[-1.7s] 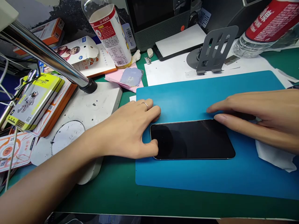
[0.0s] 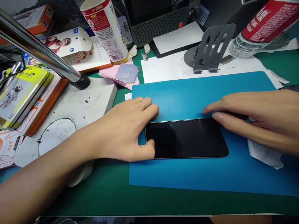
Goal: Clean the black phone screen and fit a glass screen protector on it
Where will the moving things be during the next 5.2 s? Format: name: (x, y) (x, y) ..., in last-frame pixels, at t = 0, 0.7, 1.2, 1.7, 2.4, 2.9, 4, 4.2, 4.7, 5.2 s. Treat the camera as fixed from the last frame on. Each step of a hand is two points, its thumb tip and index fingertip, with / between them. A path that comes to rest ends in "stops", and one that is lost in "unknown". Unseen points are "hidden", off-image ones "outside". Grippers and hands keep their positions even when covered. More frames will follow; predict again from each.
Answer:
white cleaning cloth: (264, 152) (264, 152) (264, 152) (239, 148) (179, 148) (188, 141) (196, 162) (200, 164) (149, 155) (166, 146)
left hand: (151, 138)/(149, 125) (158, 145)/(160, 129) (149, 126)/(151, 124) (163, 129)/(160, 118) (170, 129)/(168, 133) (171, 118)/(174, 123) (182, 160)/(189, 152) (174, 146)/(186, 152) (146, 102)/(163, 108) (156, 112)/(164, 119)
right hand: (216, 118)/(202, 115) (214, 156)/(194, 139) (274, 129)/(272, 127) (260, 149)/(247, 150) (192, 142)/(177, 131) (198, 139)/(206, 128) (190, 159)/(191, 146) (205, 165)/(209, 166) (128, 194)/(143, 145) (145, 188)/(162, 130)

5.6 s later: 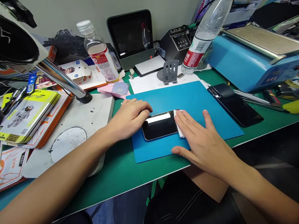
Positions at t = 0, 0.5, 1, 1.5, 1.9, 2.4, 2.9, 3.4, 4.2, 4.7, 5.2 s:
white cleaning cloth: (179, 125) (175, 119) (175, 121) (182, 128) (184, 130) (173, 124) (167, 137) (159, 127) (178, 124) (179, 127) (182, 131)
left hand: (149, 110)/(151, 116) (165, 138)/(162, 117) (159, 140)/(165, 116) (156, 140)/(163, 117) (154, 139)/(161, 119) (155, 130)/(160, 111) (150, 116)/(154, 116) (161, 147)/(162, 114) (158, 144)/(162, 114) (158, 144)/(161, 113) (162, 145)/(162, 112)
right hand: (170, 148)/(173, 115) (164, 143)/(172, 111) (165, 148)/(173, 113) (169, 147)/(175, 113) (170, 151)/(176, 115) (160, 156)/(169, 116) (159, 168)/(162, 127) (146, 166)/(155, 119) (165, 141)/(176, 114) (166, 144)/(179, 116) (163, 147)/(178, 115)

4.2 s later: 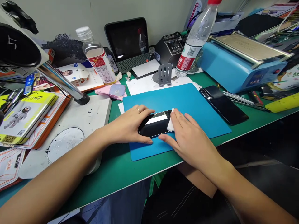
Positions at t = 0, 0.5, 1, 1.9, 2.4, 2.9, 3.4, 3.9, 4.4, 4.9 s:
white cleaning cloth: (171, 123) (172, 126) (174, 129) (150, 136) (138, 136) (154, 125) (170, 133) (141, 125) (175, 136) (182, 139)
left hand: (153, 143)/(156, 114) (153, 142)/(156, 113) (157, 143)/(156, 112) (137, 106)/(140, 110) (131, 103)/(134, 110) (134, 104)/(136, 111) (139, 105)/(140, 106) (139, 105)/(140, 102) (147, 111)/(142, 101) (154, 144)/(154, 112)
right hand: (159, 139)/(170, 114) (160, 142)/(172, 115) (157, 145)/(171, 115) (141, 169)/(147, 127) (126, 171)/(134, 128) (142, 152)/(152, 116) (162, 160)/(164, 125) (126, 162)/(141, 118) (168, 161)/(171, 127) (175, 165)/(178, 128)

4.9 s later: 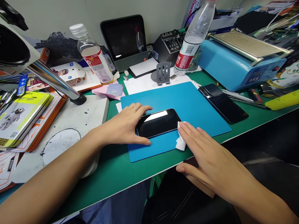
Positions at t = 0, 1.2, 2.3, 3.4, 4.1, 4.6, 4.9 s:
black smartphone with silver edges: (158, 124) (158, 124) (158, 124) (158, 124) (158, 122) (159, 117) (161, 114)
white cleaning cloth: (181, 138) (144, 116) (150, 127) (157, 121) (173, 123) (181, 122) (182, 119)
left hand: (153, 143)/(152, 111) (146, 138)/(133, 123) (142, 139)/(130, 123) (142, 142)/(131, 123) (149, 142)/(134, 121) (149, 129)/(136, 113) (151, 124)/(143, 103)
right hand: (175, 164)/(177, 127) (125, 159)/(135, 120) (134, 150)/(152, 112) (142, 145)/(158, 110) (169, 140)/(170, 111) (173, 131)/(177, 108) (172, 131)/(178, 108)

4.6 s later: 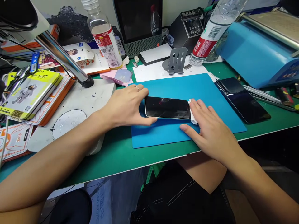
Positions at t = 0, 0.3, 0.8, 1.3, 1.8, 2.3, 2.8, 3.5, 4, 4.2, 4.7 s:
black smartphone with silver edges: (168, 108) (174, 103) (174, 95) (171, 80) (174, 65) (163, 64) (170, 59) (189, 50) (188, 50) stops
white cleaning cloth: (192, 114) (194, 112) (193, 109) (199, 108) stops
left hand: (156, 119)/(144, 102) (159, 114)/(153, 92) (164, 115)/(162, 84) (165, 113)/(164, 76) (166, 117)/(167, 66) (167, 110)/(162, 65) (176, 110)/(177, 50) (182, 114)/(183, 49) (181, 112)/(188, 45) (181, 112)/(186, 45) (181, 111)/(179, 54)
right hand: (181, 124)/(188, 101) (179, 124)/(189, 101) (183, 129)/(190, 99) (172, 84)/(166, 65) (171, 80)/(165, 75) (167, 95)/(157, 61) (170, 98)/(164, 45) (176, 91)/(167, 42) (177, 92)/(169, 40) (176, 93)/(167, 39) (176, 97)/(163, 40)

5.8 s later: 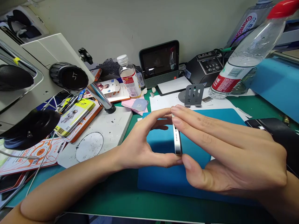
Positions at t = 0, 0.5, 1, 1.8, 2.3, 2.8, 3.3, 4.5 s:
black smartphone with silver edges: (178, 136) (178, 136) (178, 136) (178, 136) (177, 136) (176, 136) (173, 136) (166, 136)
left hand: (183, 164)/(183, 111) (185, 165)/(184, 112) (184, 164)/(184, 112) (184, 164)/(183, 112) (184, 165)/(180, 114) (182, 163)/(176, 115) (177, 161)/(173, 116) (174, 160)/(168, 117)
right hand: (177, 149)/(162, 120) (179, 147)/(164, 123) (183, 144)/(173, 121) (188, 144)/(174, 122) (186, 147)/(170, 127) (184, 148)/(172, 126) (175, 149)/(168, 128) (171, 142)/(170, 117)

